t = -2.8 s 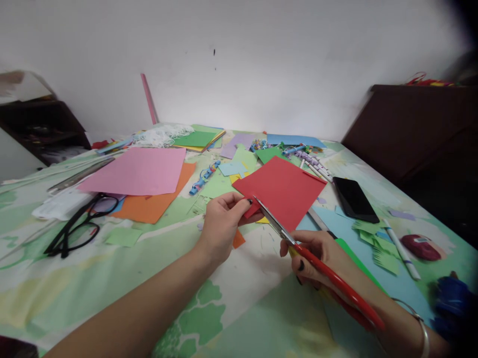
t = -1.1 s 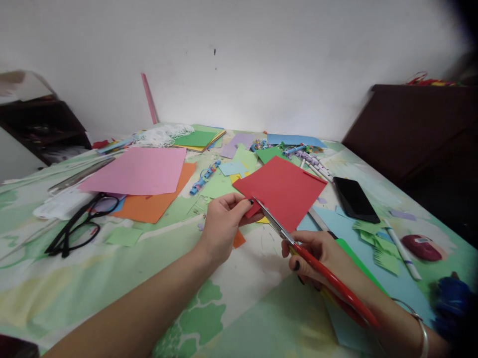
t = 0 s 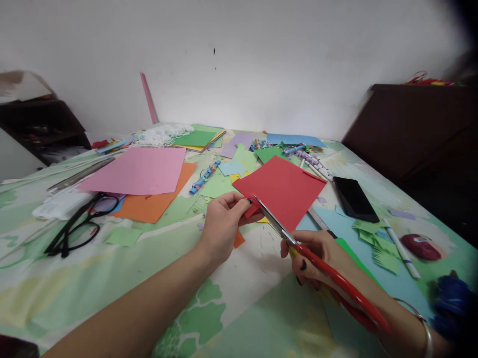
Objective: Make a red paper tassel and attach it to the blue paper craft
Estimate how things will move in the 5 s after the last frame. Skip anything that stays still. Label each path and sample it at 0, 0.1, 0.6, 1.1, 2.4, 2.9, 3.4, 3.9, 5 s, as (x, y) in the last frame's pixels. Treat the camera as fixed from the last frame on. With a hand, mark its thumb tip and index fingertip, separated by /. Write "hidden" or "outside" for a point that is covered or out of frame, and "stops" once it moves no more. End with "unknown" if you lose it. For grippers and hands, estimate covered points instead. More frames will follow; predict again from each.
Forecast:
right hand: (290, 263)/(286, 261) (290, 264)/(286, 262) (288, 263)/(286, 262) (282, 264)/(286, 261) (289, 263)/(286, 261) (287, 263)/(285, 262) (281, 263)/(286, 261) (279, 265)/(287, 261) (295, 264)/(285, 261)

